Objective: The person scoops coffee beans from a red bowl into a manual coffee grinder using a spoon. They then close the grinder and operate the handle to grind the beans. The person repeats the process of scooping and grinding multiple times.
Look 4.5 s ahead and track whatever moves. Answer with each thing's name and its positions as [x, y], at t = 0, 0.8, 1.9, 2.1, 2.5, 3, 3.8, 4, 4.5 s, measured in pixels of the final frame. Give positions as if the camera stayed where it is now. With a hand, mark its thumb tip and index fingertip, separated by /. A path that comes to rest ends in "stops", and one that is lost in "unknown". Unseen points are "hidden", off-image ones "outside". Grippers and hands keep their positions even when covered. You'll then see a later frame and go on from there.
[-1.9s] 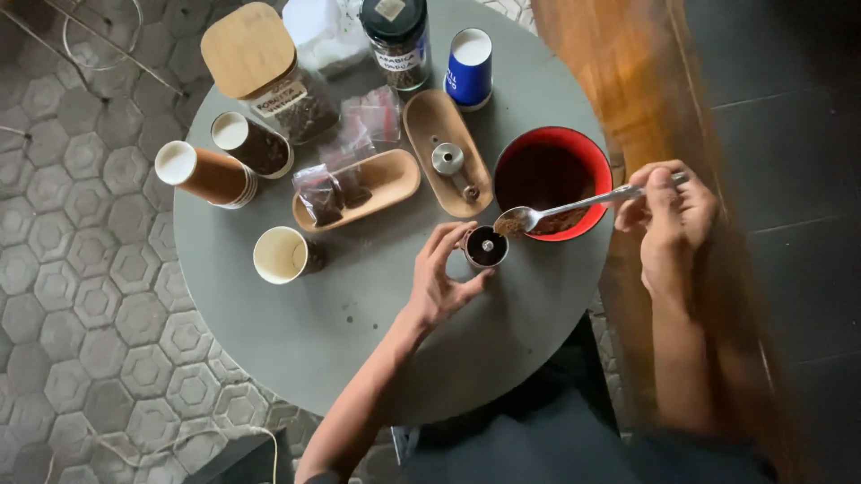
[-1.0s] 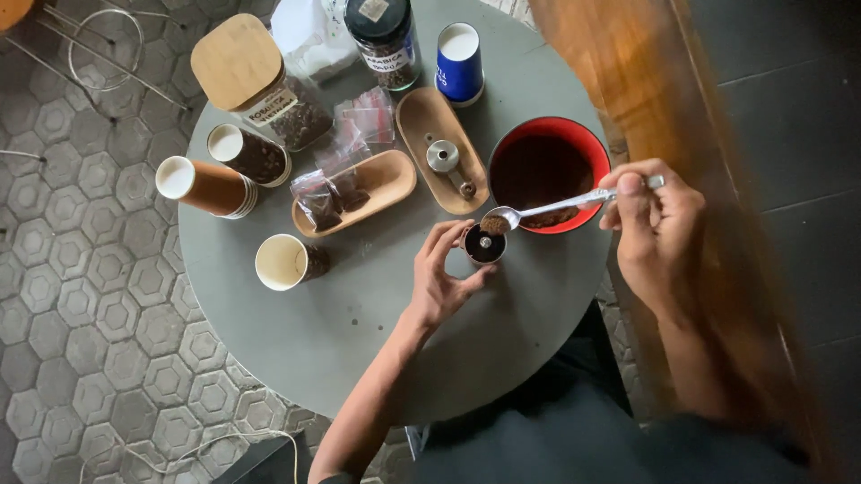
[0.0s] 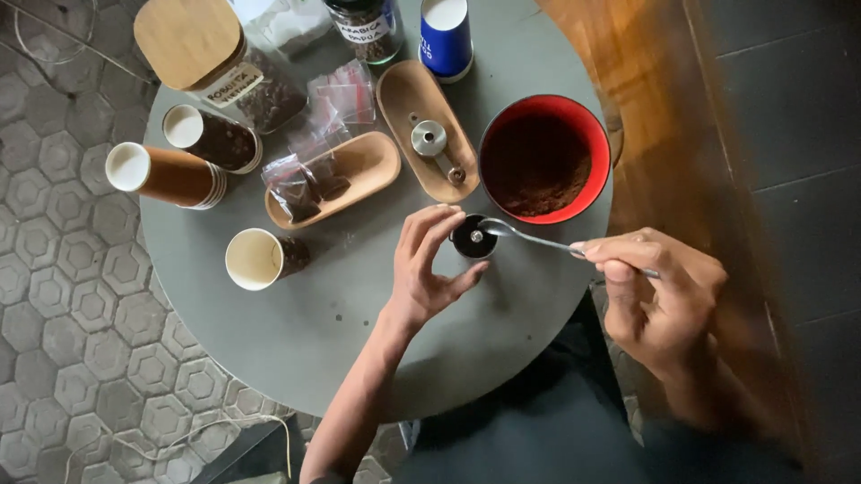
long metal spoon: [565, 247] [640, 170] [606, 184] [606, 181] [625, 174] [596, 199] [546, 241] [541, 257] [563, 225]
right hand: [614, 263]/[596, 253] [684, 170]/[661, 175] [652, 167]/[631, 177] [653, 164]/[632, 174] [687, 152]/[665, 164] [663, 173]/[638, 186] [600, 261]/[590, 258] [590, 291]/[571, 281] [660, 239]/[645, 240]

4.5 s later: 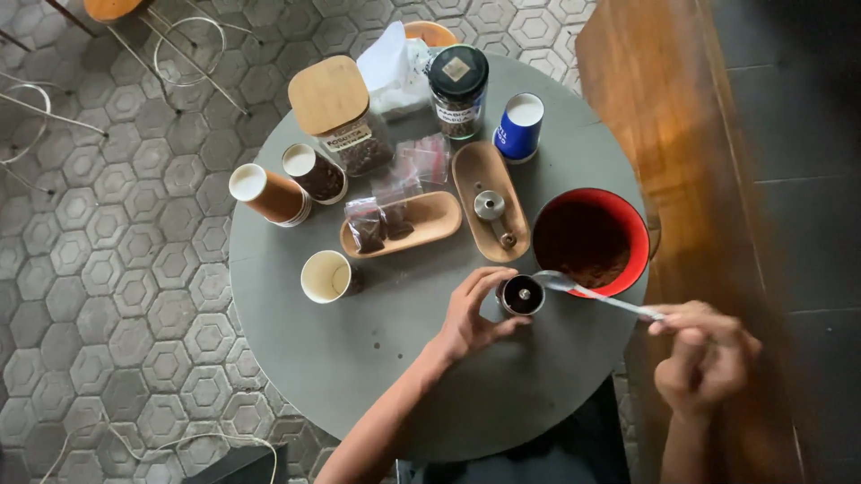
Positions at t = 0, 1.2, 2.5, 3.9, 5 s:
long metal spoon: [603, 298] [642, 268] [622, 279] [673, 267] [662, 260]
right hand: [691, 326]/[676, 326] [682, 263]/[667, 267] [683, 270]/[663, 279] [727, 268]/[706, 266] [731, 246]/[707, 257]

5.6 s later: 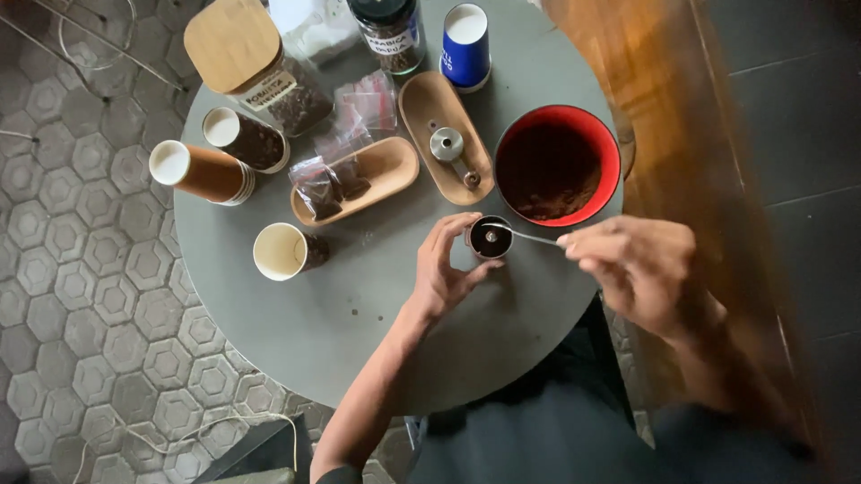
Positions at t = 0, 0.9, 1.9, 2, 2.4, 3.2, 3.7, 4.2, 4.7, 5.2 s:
long metal spoon: [545, 241] [624, 178] [637, 174] [632, 180] [600, 216] [598, 212] [605, 162] stops
steel coffee grinder body: [488, 238] [496, 249] [496, 251] [495, 251] [498, 252] [495, 247] [453, 243] [391, 247] [388, 252] [396, 248]
left hand: [504, 264]/[477, 220] [510, 272]/[486, 228] [510, 270]/[488, 230] [511, 270]/[486, 230] [507, 275]/[488, 232] [509, 270]/[487, 227] [475, 261]/[445, 223] [413, 258]/[378, 232] [410, 252]/[368, 229] [420, 256]/[383, 224]
right hand: [588, 262]/[576, 254] [667, 165]/[652, 168] [703, 144]/[680, 159] [702, 148]/[678, 164] [656, 194]/[637, 207] [691, 207]/[660, 220] [633, 151]/[635, 148] [648, 174]/[657, 157] [445, 173]/[437, 154] [450, 160]/[444, 126]

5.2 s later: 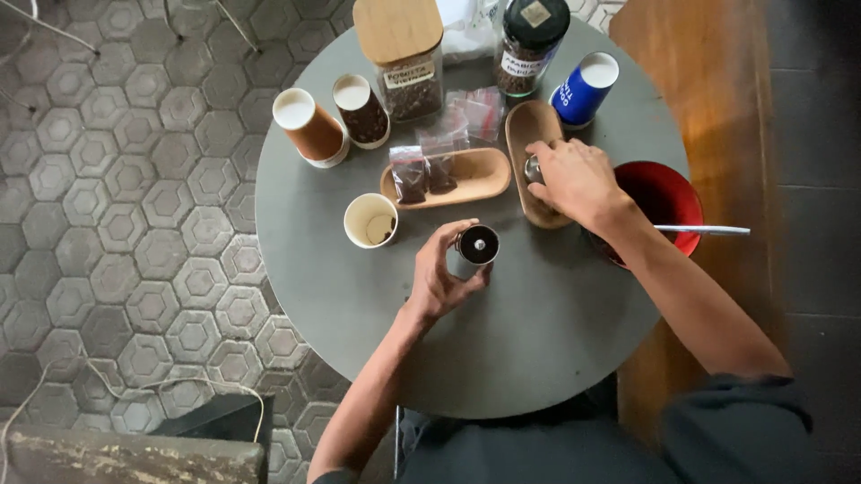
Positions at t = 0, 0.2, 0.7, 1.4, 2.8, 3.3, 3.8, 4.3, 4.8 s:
round steel grinder lid: [537, 168] [539, 164] [490, 238] [479, 236] [487, 243] [489, 242] [484, 241] [476, 242] [477, 242]
grinder crank handle with knob: [547, 188] [547, 188] [547, 188] [547, 188] [547, 188] [547, 188] [547, 188] [547, 188] [531, 163]
left hand: [491, 264]/[470, 224] [490, 263]/[470, 222] [492, 263]/[470, 219] [491, 259]/[475, 217] [493, 265]/[491, 218] [483, 242]/[495, 226] [478, 237]/[490, 223] [489, 246]/[486, 223] [491, 261]/[484, 224]
right hand: [535, 187]/[537, 156] [534, 178]/[539, 152] [495, 260]/[471, 229] [492, 257]/[464, 236] [504, 263]/[467, 225] [493, 265]/[475, 218] [484, 266]/[476, 231] [533, 213]/[552, 190] [531, 180]/[530, 182]

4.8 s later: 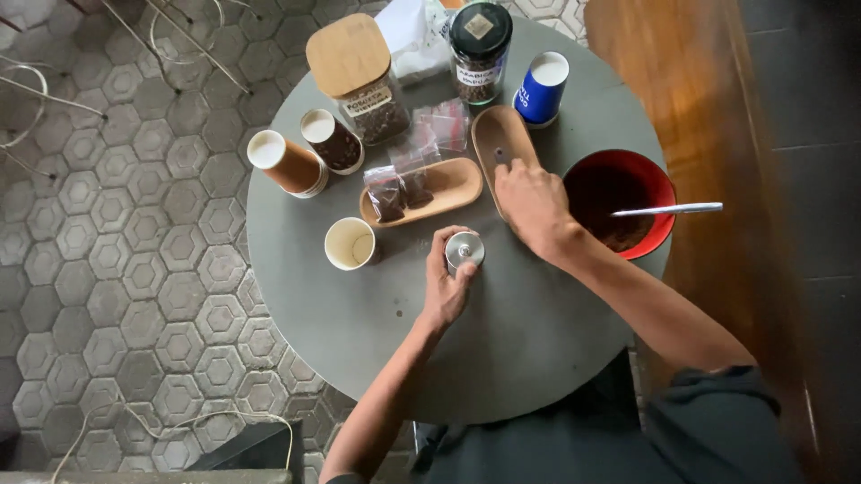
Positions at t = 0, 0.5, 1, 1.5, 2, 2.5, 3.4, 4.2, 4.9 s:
steel coffee grinder body: [461, 255] [465, 257] [424, 218] [434, 204] [445, 221] [456, 216] [432, 262] [444, 255] [473, 247]
round steel grinder lid: [464, 250] [470, 249] [422, 195] [439, 181] [451, 208] [462, 208] [435, 245] [444, 241] [479, 231]
grinder crank handle with knob: [506, 165] [502, 166] [502, 163] [471, 167] [472, 204] [482, 217] [456, 278] [460, 293] [474, 301]
left hand: [472, 268]/[465, 232] [495, 272]/[468, 234] [450, 225]/[425, 198] [467, 216]/[452, 164] [480, 228]/[446, 190] [492, 213]/[447, 189] [460, 272]/[425, 225] [455, 274]/[455, 233] [433, 193]/[449, 257]
right hand: [508, 182]/[508, 184] [515, 181]/[512, 154] [506, 175]/[476, 140] [508, 164]/[461, 159] [506, 209]/[462, 190] [493, 242]/[478, 203] [486, 304]/[464, 279] [520, 310]/[484, 342] [513, 307]/[459, 339]

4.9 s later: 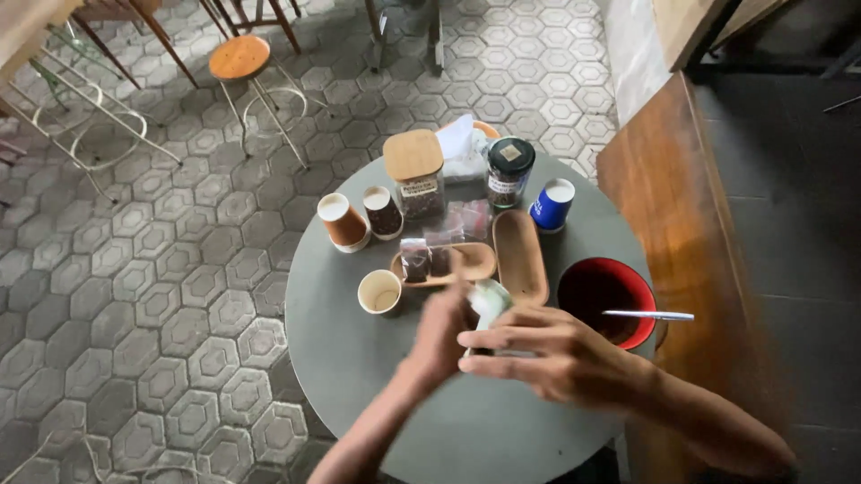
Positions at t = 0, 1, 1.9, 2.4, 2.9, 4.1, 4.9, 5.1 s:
steel coffee grinder body: [483, 311] [433, 260] [507, 288] [519, 305] [515, 297] [495, 299] [435, 246] hidden
round steel grinder lid: [490, 298] [442, 253] [517, 281] [532, 299] hidden [506, 294] [440, 235] hidden
grinder crank handle with knob: [484, 324] [491, 251] [503, 241] [503, 264] hidden [501, 243] [465, 256] hidden
left hand: [458, 262]/[461, 316] [483, 272]/[444, 235] [519, 312]/[504, 283] [515, 331]/[508, 291] [523, 315]/[508, 299] [485, 323]/[496, 289] [476, 256]/[442, 230] [506, 290]/[534, 246]
right hand: [511, 347]/[466, 363] [559, 248]/[539, 237] [475, 195]/[471, 178] [465, 228]/[455, 224] [430, 256]/[432, 259] [500, 203]/[496, 188] [507, 315]/[493, 316] [464, 265]/[454, 264]

